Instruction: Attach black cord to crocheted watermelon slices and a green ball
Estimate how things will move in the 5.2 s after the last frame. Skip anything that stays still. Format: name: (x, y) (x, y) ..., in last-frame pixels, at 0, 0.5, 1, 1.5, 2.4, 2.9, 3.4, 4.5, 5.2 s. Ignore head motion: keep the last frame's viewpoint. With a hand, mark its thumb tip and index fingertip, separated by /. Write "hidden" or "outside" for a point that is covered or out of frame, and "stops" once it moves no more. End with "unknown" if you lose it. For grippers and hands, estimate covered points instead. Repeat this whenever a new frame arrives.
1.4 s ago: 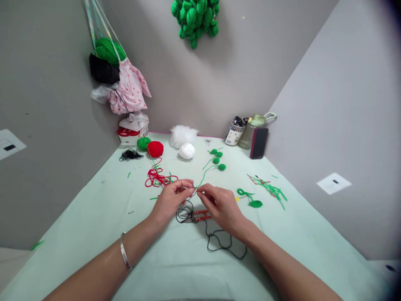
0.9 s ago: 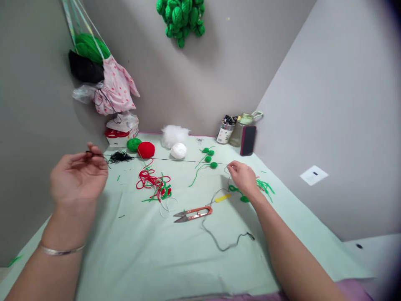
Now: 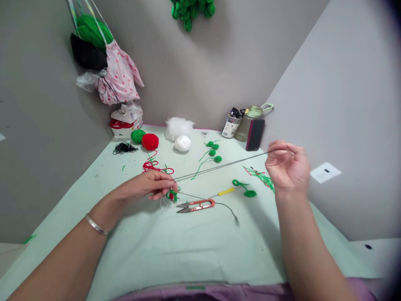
black cord: (221, 166) (215, 163) (212, 180) (190, 186) (200, 180) (192, 187) (191, 182) (285, 200) (204, 192)
green crocheted ball: (217, 159) (217, 159) (217, 159) (217, 159) (217, 159) (217, 159) (217, 159) (217, 159) (199, 174)
left hand: (175, 184)/(176, 194) (139, 173)/(138, 181) (145, 173)/(143, 175) (181, 179)/(179, 187) (185, 176)/(187, 178) (188, 186)/(181, 190) (176, 174)/(164, 172) (139, 156)/(134, 155) (193, 181)/(192, 177)
right hand: (283, 143)/(285, 148) (296, 152)/(301, 156) (280, 146)/(282, 149) (193, 180)/(191, 187) (187, 193)/(182, 196) (196, 181)/(195, 188) (195, 180)/(195, 188) (360, 140)/(338, 153) (202, 172)/(201, 176)

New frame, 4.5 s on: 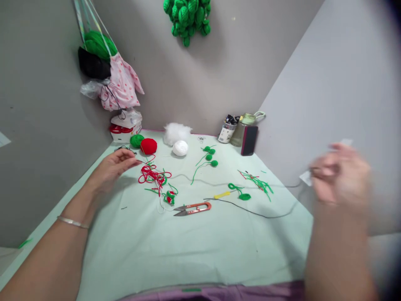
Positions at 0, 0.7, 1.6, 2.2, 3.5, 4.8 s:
black cord: (276, 201) (200, 194) (176, 215) stops
green crocheted ball: (214, 163) (196, 176) (181, 180) (183, 182) (185, 183) (188, 188)
left hand: (138, 160)/(133, 159) (190, 183)/(189, 179) (180, 176)/(178, 179) (180, 176)/(180, 176) (185, 186)/(187, 179) (190, 193)/(190, 186)
right hand: (336, 146)/(319, 157) (198, 175)/(197, 179) (190, 189)/(189, 197) (188, 189)/(190, 196) (191, 191)/(191, 193) (191, 191)/(192, 188)

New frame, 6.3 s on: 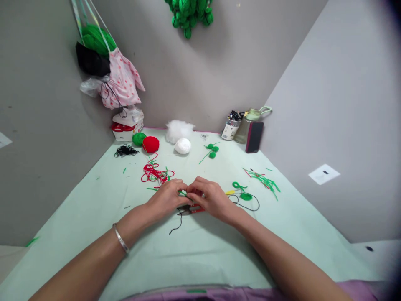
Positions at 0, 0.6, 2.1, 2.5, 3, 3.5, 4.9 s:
black cord: (243, 206) (203, 194) (176, 225) (226, 165) (230, 164) (219, 168) (216, 159)
green crocheted ball: (184, 193) (200, 181) (186, 194) (182, 192) (186, 190) (184, 182) (186, 188)
left hand: (193, 199)/(192, 200) (180, 169)/(181, 173) (191, 185)/(192, 198) (184, 183)/(180, 195) (186, 182)/(185, 193) (184, 180)/(190, 176) (187, 195)/(186, 186)
right hand: (190, 195)/(189, 197) (204, 173)/(204, 176) (201, 191)/(199, 206) (245, 151)/(247, 153) (247, 154)/(246, 156) (227, 174)/(226, 180) (190, 181)/(188, 197)

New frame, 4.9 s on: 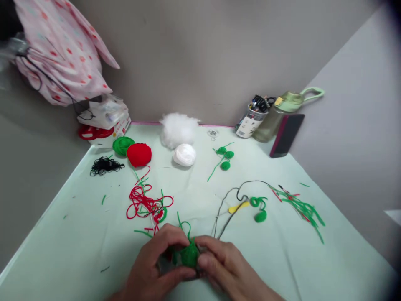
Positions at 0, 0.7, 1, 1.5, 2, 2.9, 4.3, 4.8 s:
black cord: (238, 194) (235, 245) (234, 255) (243, 256) (292, 270) (255, 240) (267, 258) (248, 226)
green crocheted ball: (190, 255) (243, 219) (239, 228) (253, 229) (328, 231) (195, 285) (202, 298) (193, 257)
orange thread snips: hidden (218, 266) (170, 208) (193, 275) (295, 264) (290, 251) stops
tangle of red yarn: (148, 205) (148, 205) (125, 194) (108, 193) stops
clump of green and red yarn scraps: (173, 238) (173, 238) (130, 208) (97, 216) stops
left hand: (192, 270)/(190, 250) outside/(235, 269) (157, 215)/(177, 205) (198, 259)/(202, 259) (287, 282)/(295, 259) (184, 290)/(193, 282) outside/(196, 285) (194, 267)/(198, 258)
right hand: (197, 253)/(194, 267) (252, 220)/(254, 243) (245, 229)/(238, 239) (268, 228)/(251, 240) (382, 241)/(351, 260) (204, 293)/(203, 280) outside/(208, 284) (205, 261)/(201, 260)

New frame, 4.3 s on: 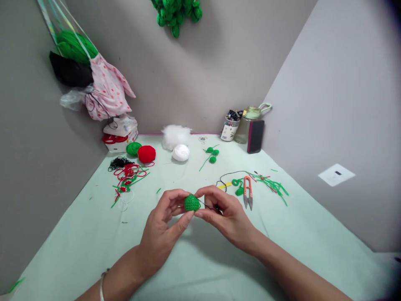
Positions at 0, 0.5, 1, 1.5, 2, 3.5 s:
green crocheted ball: (192, 204) (188, 203) (186, 201) (188, 198) (180, 193) (186, 198)
left hand: (190, 212)/(188, 197) (189, 207)/(192, 203) (184, 209)/(189, 196) (190, 205)/(187, 195) (183, 198)/(179, 188) (186, 200)/(183, 198)
right hand: (196, 211)/(196, 201) (196, 205)/(194, 206) (195, 208)/(193, 213) (194, 212)/(193, 221) (201, 201)/(194, 200) (196, 206)/(191, 211)

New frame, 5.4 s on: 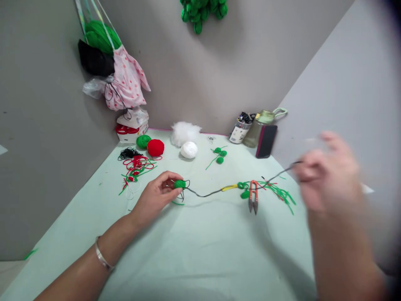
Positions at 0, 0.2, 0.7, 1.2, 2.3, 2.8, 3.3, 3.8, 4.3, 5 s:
black cord: (232, 187) (202, 200) (232, 202) (217, 217) (216, 231) (215, 229) (216, 222) (214, 226) (214, 228) (214, 230)
green crocheted ball: (180, 185) (188, 191) (189, 199) (192, 193) (194, 194) (193, 198) (192, 194) (193, 195) stops
left hand: (182, 189)/(182, 182) (190, 195)/(190, 187) (189, 203)/(192, 199) (191, 193)/(193, 187) (195, 194)/(198, 188) (196, 203)/(197, 197) (190, 193)/(197, 189) (192, 195)/(197, 192) (192, 195)/(197, 192) (193, 198)/(199, 194)
right hand: (287, 158)/(290, 145) (211, 191)/(206, 187) (273, 186)/(267, 195) (221, 190)/(219, 198) (197, 203)/(201, 206) (200, 204)/(201, 212) (221, 193)/(211, 183) (211, 202)/(205, 205) (210, 206)/(207, 213) (204, 207)/(203, 213)

